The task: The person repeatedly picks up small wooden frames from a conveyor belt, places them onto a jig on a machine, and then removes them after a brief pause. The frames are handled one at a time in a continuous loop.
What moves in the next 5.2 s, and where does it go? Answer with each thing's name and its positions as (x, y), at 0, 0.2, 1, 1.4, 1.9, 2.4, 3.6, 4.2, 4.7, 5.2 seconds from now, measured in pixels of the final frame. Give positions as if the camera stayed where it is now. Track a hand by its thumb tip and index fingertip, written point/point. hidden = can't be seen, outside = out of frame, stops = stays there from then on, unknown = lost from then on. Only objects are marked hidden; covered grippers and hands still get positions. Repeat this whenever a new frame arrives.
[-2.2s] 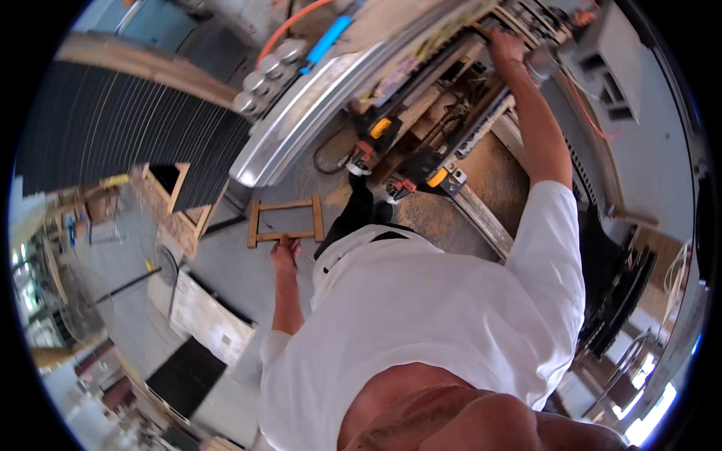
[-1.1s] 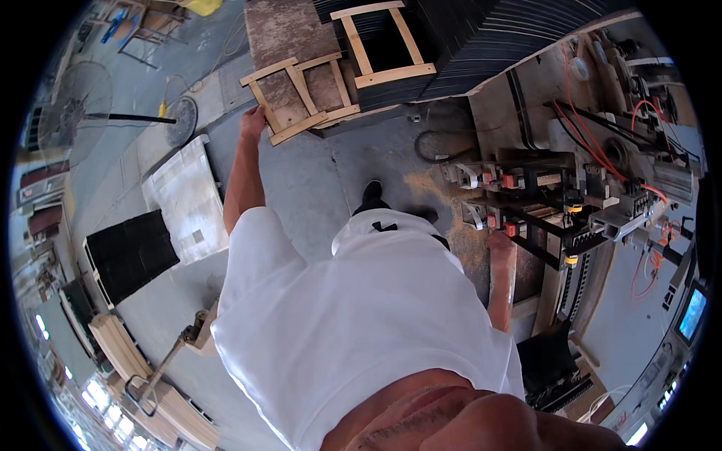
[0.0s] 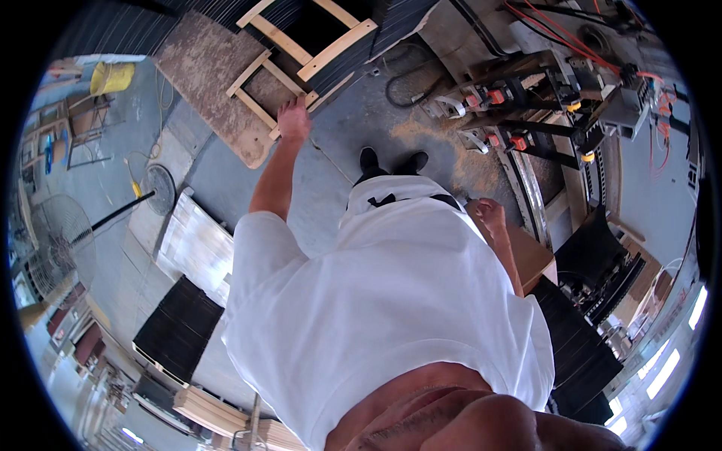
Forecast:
small wooden frame: hidden hidden (631, 96) (631, 96) (622, 87) (613, 111) (490, 117) (457, 134) (332, 161) (264, 99)
small wooden frame: hidden hidden (607, 375) (658, 292) (613, 219) (600, 121) (606, 61) (612, 63) (627, 85) hidden
left hand: (305, 113)/(302, 95) (302, 113)/(300, 94) (443, 137)/(447, 126) (560, 136)/(560, 130) (613, 83)/(603, 81) (589, 106)/(586, 108) (463, 131)/(460, 132) (436, 150)/(434, 154) (318, 185)/(316, 180) (247, 110)/(249, 110)
right hand: (479, 206)/(476, 201) (493, 216)/(491, 212) (593, 391)/(598, 391) (662, 294)/(670, 297) (631, 227)/(633, 226) (622, 149)/(624, 143) (615, 80)/(614, 73) (616, 79)/(614, 74) (636, 100)/(638, 95) (502, 190)/(503, 184)

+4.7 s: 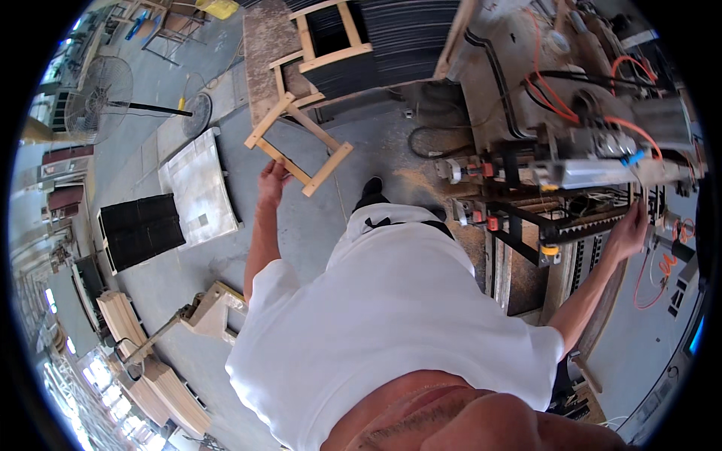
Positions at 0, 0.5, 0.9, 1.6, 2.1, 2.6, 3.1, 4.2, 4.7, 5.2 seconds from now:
small wooden frame: (298, 143) (290, 81) (297, 79) stops
small wooden frame: (637, 203) hidden hidden hidden hidden (634, 205) (634, 205) (522, 212) (482, 180) (449, 176)
small wooden frame: hidden hidden hidden hidden outside (555, 447) (594, 342) (623, 209) (642, 199) (644, 195)
left hand: (281, 158)/(286, 156) (278, 84)/(281, 85) (290, 88)/(285, 87) (308, 104)/(309, 88) (373, 162)/(378, 156) (470, 208)/(476, 203) (617, 205)/(608, 205) (469, 204)/(470, 202) (435, 182)/(433, 179) (409, 178)/(407, 177)
right hand: (632, 204)/(638, 201) (450, 257)/(454, 252) (440, 268)/(440, 266) (455, 292)/(464, 289) outside (547, 444)/(556, 447) (572, 339)/(579, 340) (608, 201)/(609, 194) (627, 192)/(629, 181) (628, 192)/(628, 184)

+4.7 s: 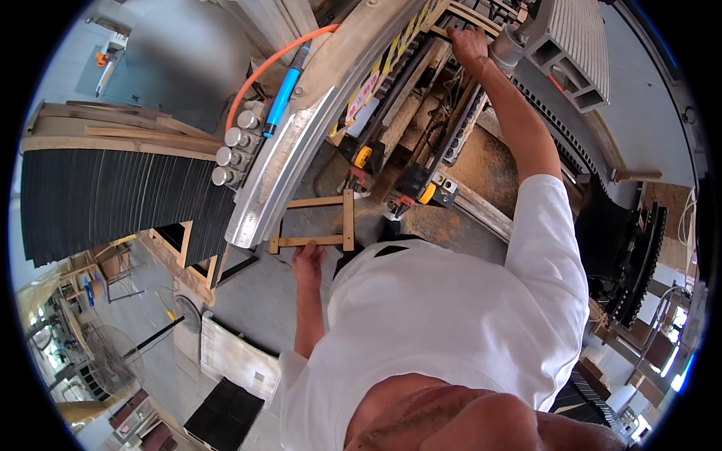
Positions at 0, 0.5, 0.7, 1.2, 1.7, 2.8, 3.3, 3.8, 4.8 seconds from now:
small wooden frame: (312, 222) (300, 239) (290, 249) (257, 285) (195, 283) (192, 269) stops
small wooden frame: (468, 25) (464, 20) (463, 20) (468, 29) hidden hidden hidden (449, 57) (452, 45)
small wooden frame: hidden hidden hidden hidden hidden hidden (581, 439) (627, 371) (557, 187)
left hand: (312, 243)/(311, 241) (305, 252)/(304, 253) (298, 263)/(296, 263) (266, 300)/(266, 296) (198, 292)/(201, 287) (276, 259)/(278, 257) (306, 218)/(309, 216) (335, 230)/(337, 226) (449, 43)/(451, 46)
right hand: (457, 38)/(447, 28) (457, 37)/(449, 32) (458, 35)/(451, 31) (459, 31)/(459, 25) (376, 207)/(376, 199) (454, 299)/(465, 292) outside (613, 376)/(624, 377) (548, 214)/(554, 203)

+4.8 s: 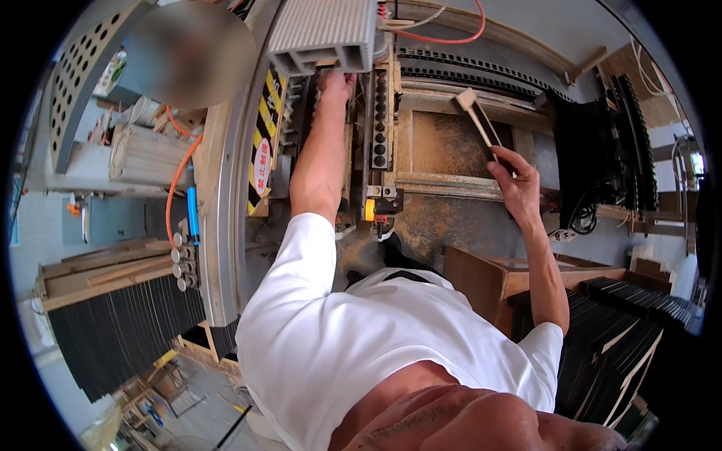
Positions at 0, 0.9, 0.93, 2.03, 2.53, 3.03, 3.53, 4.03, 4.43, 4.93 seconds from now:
small wooden frame: (336, 65) (321, 272) (321, 270) (299, 291) (291, 313) (257, 384) (228, 347) stops
small wooden frame: (487, 135) (353, 63) (352, 60) (352, 42) (346, 27) (327, 54) hidden hidden hidden (346, 55)
left hand: (338, 63)/(341, 64) (329, 283)/(339, 278) (329, 283)/(339, 278) (310, 303)/(315, 299) (305, 324)/(307, 318) (270, 391)/(272, 386) (229, 358)/(231, 356) (235, 350)/(229, 350) (251, 344)/(243, 339) (246, 342)/(233, 337)
right hand: (492, 166)/(493, 151) (348, 85)/(337, 79) (348, 81)/(337, 76) (347, 58)/(342, 57) (345, 55)/(340, 54) (301, 95)/(298, 84) (367, 274)/(362, 270) (397, 288)/(400, 284) (378, 286)/(376, 283) (410, 293)/(412, 283)

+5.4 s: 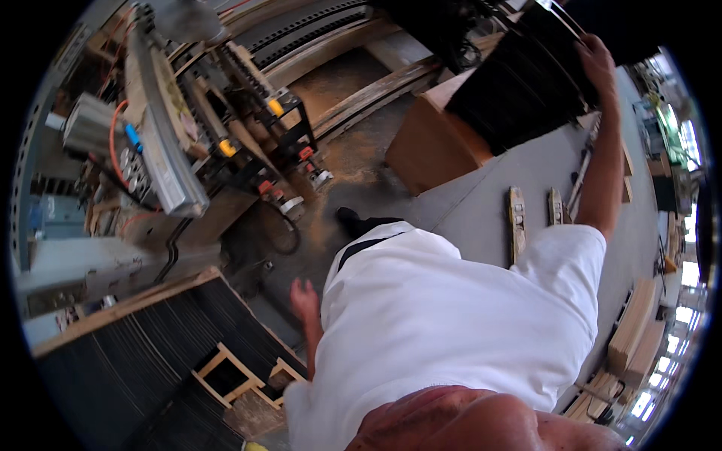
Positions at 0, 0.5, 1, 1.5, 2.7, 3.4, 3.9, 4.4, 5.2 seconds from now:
small wooden frame: (194, 56) (194, 56) (197, 62) (225, 102) (262, 218) (275, 259) (332, 370) (281, 392) (274, 388)
small wooden frame: (561, 23) outside (325, 21) (221, 53) (183, 54) (182, 55) hidden hidden hidden
left hand: (309, 284)/(298, 281) (248, 127)/(247, 126) (196, 64)/(202, 69) (234, 129)/(240, 129) (287, 237)/(291, 238) (305, 268)/(307, 267) (353, 372)/(352, 369) (290, 399)/(291, 395) (303, 379)/(309, 377)
right hand: (576, 40)/(580, 34) outside (346, 37)/(342, 28) (238, 65)/(232, 64) (193, 64)/(186, 69) (190, 63)/(188, 66) (223, 139)/(215, 141) (351, 183)/(347, 182) (313, 175)/(309, 169)

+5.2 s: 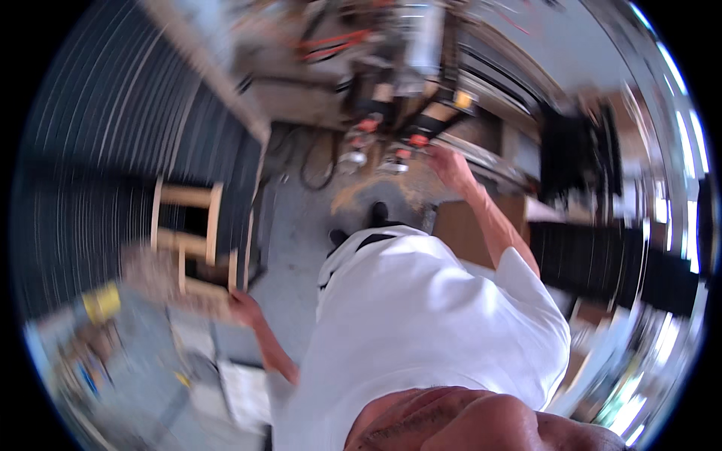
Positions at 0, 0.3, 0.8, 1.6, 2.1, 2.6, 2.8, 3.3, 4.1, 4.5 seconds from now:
small wooden frame: hidden outside outside outside (436, 11) (438, 91) (423, 109) (369, 134) (364, 153) (357, 162)
small wooden frame: hidden hidden (644, 242) (554, 72) (531, 73) (442, 21) (438, 20) (439, 8) outside outside
left hand: (236, 287)/(240, 290) (322, 210)/(325, 212) (345, 183)/(348, 184) (444, 47)/(443, 53) (428, 12)/(429, 16) (417, 120)/(418, 124) (406, 145)/(406, 148) (356, 166)/(358, 169) (360, 175)/(361, 181) (359, 185)/(357, 188)
right hand: (434, 163)/(434, 157) (602, 169)/(611, 162) (637, 259)/(641, 257) (551, 86)/(552, 78) (528, 87)/(528, 80) (433, 30)/(431, 25) (435, 32)/(431, 26) (439, 20)/(432, 15) (436, 6)/(427, 1) (437, 5)/(429, 2)

